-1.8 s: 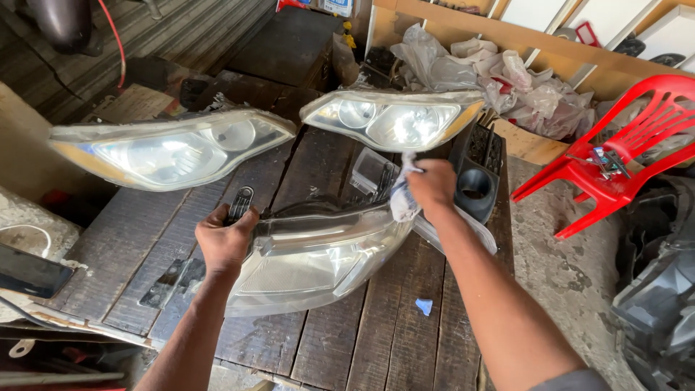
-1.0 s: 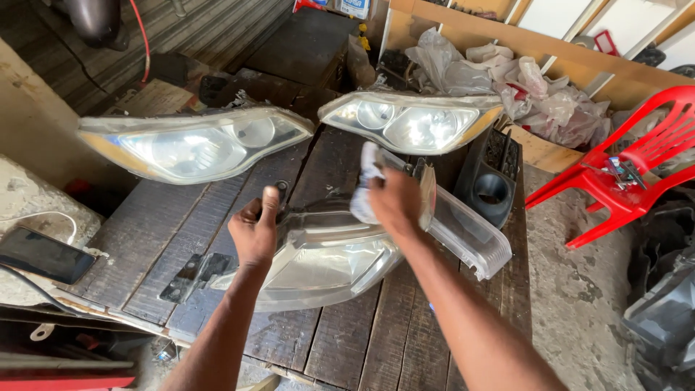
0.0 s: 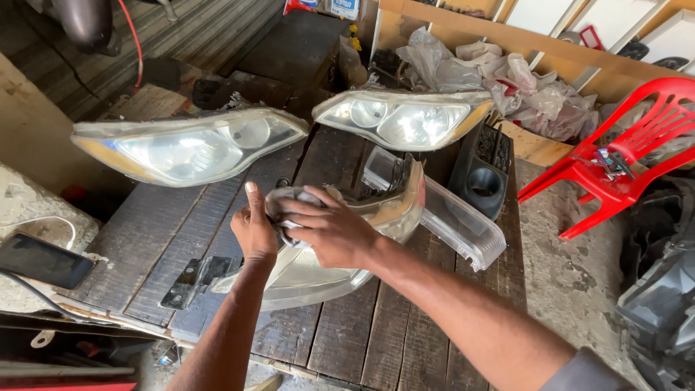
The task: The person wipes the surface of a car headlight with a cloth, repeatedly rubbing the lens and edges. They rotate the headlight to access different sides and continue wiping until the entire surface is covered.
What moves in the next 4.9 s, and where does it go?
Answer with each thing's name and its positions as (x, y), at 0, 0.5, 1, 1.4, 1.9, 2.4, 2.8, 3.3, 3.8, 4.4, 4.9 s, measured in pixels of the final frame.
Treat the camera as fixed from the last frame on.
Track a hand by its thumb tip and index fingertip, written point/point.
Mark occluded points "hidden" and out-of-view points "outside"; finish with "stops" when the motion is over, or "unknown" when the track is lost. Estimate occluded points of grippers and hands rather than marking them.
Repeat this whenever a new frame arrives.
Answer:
clear rectangular car headlight: (320, 261) (324, 252) (327, 252) (326, 253) (327, 254) (327, 257) (311, 254) (311, 255) (308, 270) (321, 274) (334, 268)
white cloth with blue stripes: (289, 209) (360, 170) (348, 190) (319, 197) (329, 206) (320, 214) (367, 201) (411, 150) (383, 184) (390, 196) (431, 254)
left hand: (252, 185)/(266, 225) (267, 184)/(277, 228) (270, 180)/(274, 223) (274, 180)/(276, 224) (271, 179)/(271, 223) (272, 191)/(261, 225) (248, 192)/(240, 231) (224, 208)/(219, 240) (237, 210)/(237, 230) (255, 215)/(258, 249) (266, 255)/(268, 258)
right hand: (310, 239)/(289, 236) (364, 167)/(358, 156) (355, 200)/(351, 191) (328, 205)/(323, 199) (344, 225)/(330, 217) (332, 228)/(321, 221) (377, 200)/(379, 205) (421, 159)/(412, 156) (392, 189)/(391, 188) (382, 186)/(382, 176) (433, 238)/(432, 243)

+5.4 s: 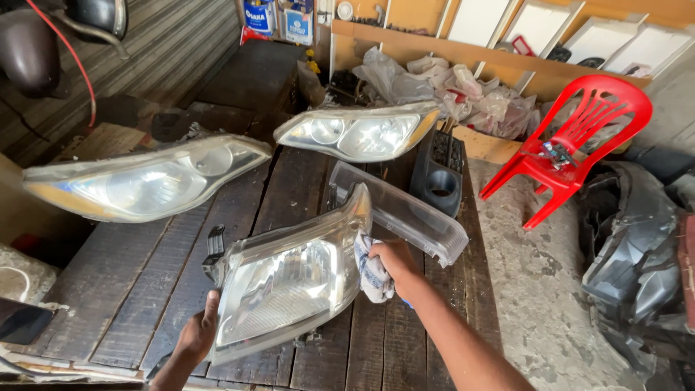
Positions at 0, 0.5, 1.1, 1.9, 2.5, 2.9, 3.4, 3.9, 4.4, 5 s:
clear rectangular car headlight: (289, 279) (272, 281) (263, 256) (268, 244) (266, 261) (266, 283) (252, 302) (248, 302) (244, 268) (251, 261)
white cloth with blue stripes: (372, 269) (373, 261) (333, 211) (288, 181) (301, 204) (377, 274) (369, 290) (356, 296) stops
left hand: (215, 292)/(217, 338) (197, 290)/(198, 315) (198, 297)/(194, 291) (201, 342)/(191, 324) (201, 336)/(193, 306) (187, 298)/(203, 339) (169, 313)/(170, 338) (165, 296)/(169, 321) (173, 252)/(177, 284) (195, 246)/(184, 271)
right hand: (370, 256)/(383, 260) (371, 249)/(375, 252) (328, 201)/(345, 196) (315, 195)/(298, 186) (322, 215)/(308, 210) (373, 263)/(378, 257) (367, 277)/(370, 262) (326, 239)/(331, 257) (295, 232)/(315, 236) (296, 231)/(314, 235)

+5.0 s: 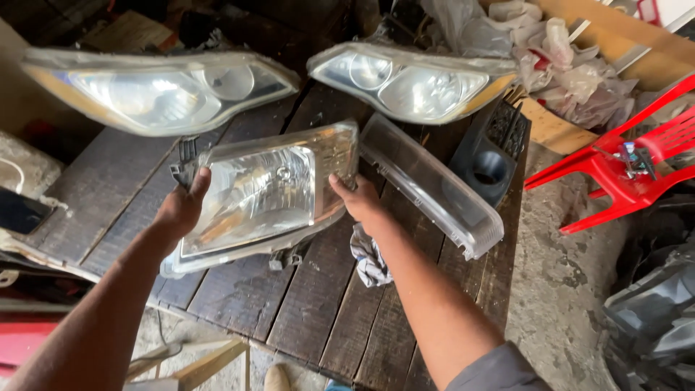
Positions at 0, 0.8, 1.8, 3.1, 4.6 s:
clear rectangular car headlight: (268, 195) (273, 193) (272, 192) (277, 189) (285, 189)
white cloth with blue stripes: (369, 258) (369, 258) (352, 219) (344, 230) (247, 280)
left hand: (211, 166)/(199, 188) (215, 160)/(200, 196) (215, 162)/(205, 200) (223, 160)/(205, 198) (228, 159)/(218, 202)
right hand: (323, 175)/(341, 183) (351, 187)/(356, 190) (361, 204)/(363, 200) (355, 210)/(361, 216) (285, 246)/(273, 256)

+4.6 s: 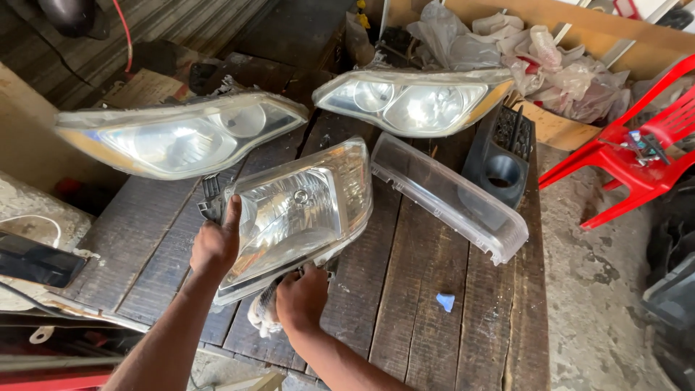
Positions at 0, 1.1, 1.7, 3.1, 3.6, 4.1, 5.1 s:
clear rectangular car headlight: (293, 217) (296, 204) (293, 210) (285, 202) (278, 202) (296, 201) (294, 204)
white cloth with blue stripes: (264, 311) (256, 295) (251, 283) (216, 291) (292, 314) (255, 309) (280, 313)
left hand: (236, 196)/(231, 237) (245, 181)/(216, 211) (242, 183)/(219, 212) (238, 182)/(215, 213) (239, 178)/(216, 215) (250, 182)/(223, 214) (247, 184)/(225, 217)
right hand: (299, 274)/(287, 284) (268, 280)/(263, 272) (266, 282)/(267, 288) (230, 309)/(228, 299) (306, 305)/(291, 289) (286, 285)/(282, 270) (293, 306)/(280, 290)

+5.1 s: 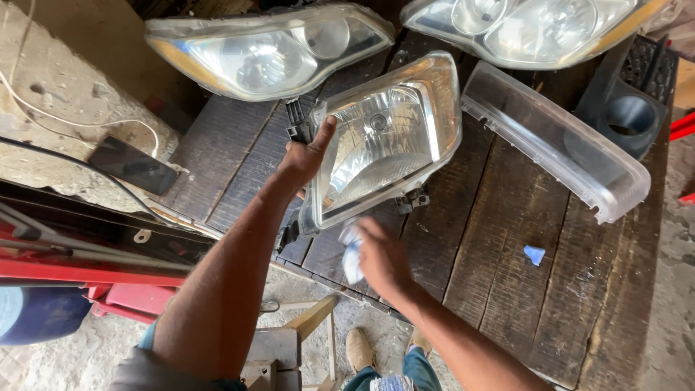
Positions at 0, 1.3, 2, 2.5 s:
clear rectangular car headlight: (378, 143) (375, 151) (375, 166) (356, 175)
white cloth with blue stripes: (352, 253) (392, 249) (423, 246) (421, 241)
left hand: (334, 116)/(301, 151) (337, 121)/(301, 161) (334, 158)/(289, 176) (397, 215)/(397, 227)
right hand: (363, 248)/(350, 231) (412, 242)/(406, 222) (424, 222)/(424, 212) (445, 217)/(444, 211)

